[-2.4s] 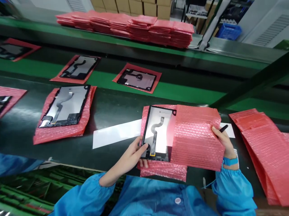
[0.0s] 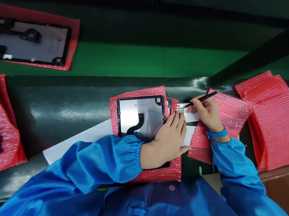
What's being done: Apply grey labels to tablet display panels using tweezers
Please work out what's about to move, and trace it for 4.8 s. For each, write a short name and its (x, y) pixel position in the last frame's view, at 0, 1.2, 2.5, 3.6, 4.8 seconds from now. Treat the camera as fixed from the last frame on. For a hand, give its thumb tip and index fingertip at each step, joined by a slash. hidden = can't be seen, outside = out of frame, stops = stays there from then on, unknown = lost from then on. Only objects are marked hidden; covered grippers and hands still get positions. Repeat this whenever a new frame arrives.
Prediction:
black tweezers: (201, 99) (182, 111) (231, 122) (214, 132) (135, 115)
left hand: (190, 147)/(183, 121) (169, 148)/(165, 129) (200, 166)/(196, 137) (192, 172)/(193, 140) (153, 167)/(149, 136)
right hand: (191, 99)/(191, 104) (172, 111)/(174, 115) (227, 120)/(222, 125) (202, 131)/(201, 133) (120, 115)/(130, 120)

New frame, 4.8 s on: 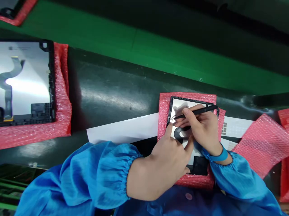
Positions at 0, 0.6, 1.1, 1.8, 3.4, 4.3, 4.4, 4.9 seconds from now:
black tweezers: (196, 112) (196, 112) (195, 112) (233, 125) (258, 123) (265, 134) (260, 122) (252, 112)
pink bubble wrap bag: (163, 114) (163, 114) (163, 114) (164, 129) (240, 35) stops
left hand: (187, 168)/(187, 136) (185, 161)/(186, 139) (182, 163)/(185, 138) (166, 122)/(162, 119) unknown
right hand: (182, 108)/(183, 115) (181, 108)/(182, 115) (181, 110)/(181, 115) (224, 120)/(218, 123) (251, 123)/(243, 123) (252, 130)/(243, 130) (248, 121)/(241, 121) (245, 108)/(236, 111)

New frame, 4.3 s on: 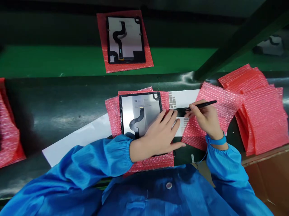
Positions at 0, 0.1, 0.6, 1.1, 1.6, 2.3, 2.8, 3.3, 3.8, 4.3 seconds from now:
black tweezers: (201, 105) (196, 96) (188, 90) (191, 88) (178, 105) (176, 104) (176, 104) (177, 102) (210, 117) (201, 123)
left hand: (185, 145)/(178, 120) (184, 134)/(177, 110) (181, 130)/(174, 105) (182, 130)/(174, 105) (165, 141)/(161, 124) (165, 137)/(161, 120) (166, 137)/(162, 120) (166, 137)/(161, 117) (177, 141)/(171, 120) unknown
right hand: (190, 106)/(190, 107) (185, 98)/(186, 100) (179, 89)/(181, 93) (183, 86)/(185, 92) (171, 102)/(172, 108) (168, 103)/(170, 109) (168, 103)/(171, 109) (171, 100)/(173, 107) (202, 116)/(201, 121) (191, 124)/(192, 125)

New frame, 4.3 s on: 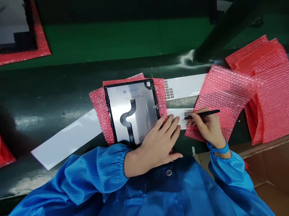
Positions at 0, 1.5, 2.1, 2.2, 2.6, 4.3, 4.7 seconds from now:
black tweezers: (202, 114) (117, 98) (122, 98) (122, 97) (145, 94) (197, 140) (141, 148)
pink bubble wrap bag: (221, 102) hidden hidden hidden hidden (189, 114) (127, 119)
pink bubble wrap bag: (160, 96) (160, 96) (160, 96) (160, 96) (127, 168) outside outside
right hand: (191, 115)/(192, 117) (101, 98)/(116, 104) (109, 101)/(117, 105) (109, 101)/(118, 105) (132, 92)/(139, 99) (192, 137)/(184, 128) (149, 145)/(132, 139)

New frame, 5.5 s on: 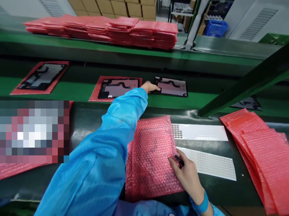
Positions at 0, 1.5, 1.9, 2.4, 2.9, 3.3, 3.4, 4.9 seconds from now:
black tweezers: (179, 160) (195, 126) (195, 126) (197, 126) (193, 128) (194, 126) (195, 127) (182, 130)
tablet display panel: (172, 87) (155, 146) stops
pink bubble wrap bag: (153, 156) (175, 168) stops
left hand: (160, 80)/(158, 81) (164, 195)/(168, 177) (162, 185)/(160, 163) (184, 181)/(179, 150) (187, 168)/(178, 140) (188, 168)/(180, 141) (187, 171)/(182, 146) (173, 160)/(170, 145)
right hand: (171, 158)/(172, 151) (187, 125)/(188, 128) (186, 126)/(188, 129) (189, 124)/(191, 128) (185, 126)/(187, 130) (187, 125)/(189, 129) (188, 125)/(189, 130) (175, 129)/(176, 135)

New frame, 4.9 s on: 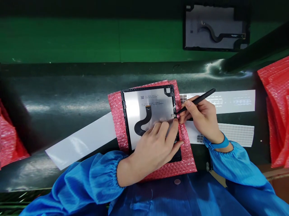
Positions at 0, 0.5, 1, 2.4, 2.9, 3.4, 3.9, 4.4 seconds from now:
black tweezers: (196, 101) (196, 101) (244, 114) (231, 133) (139, 108) (140, 107) (141, 105) (204, 107)
left hand: (179, 140)/(175, 121) (180, 139)/(176, 118) (180, 137)/(174, 114) (199, 182)/(196, 145) (164, 159)/(154, 126) (166, 158)/(156, 128) (160, 159)/(155, 133) (124, 126)/(122, 129)
right hand: (185, 101)/(184, 107) (185, 102)/(184, 106) (226, 109)/(218, 114) (219, 129)/(214, 133) (119, 112)/(134, 114) (122, 109)/(134, 113) (123, 110)/(134, 112) (189, 103)/(190, 107)

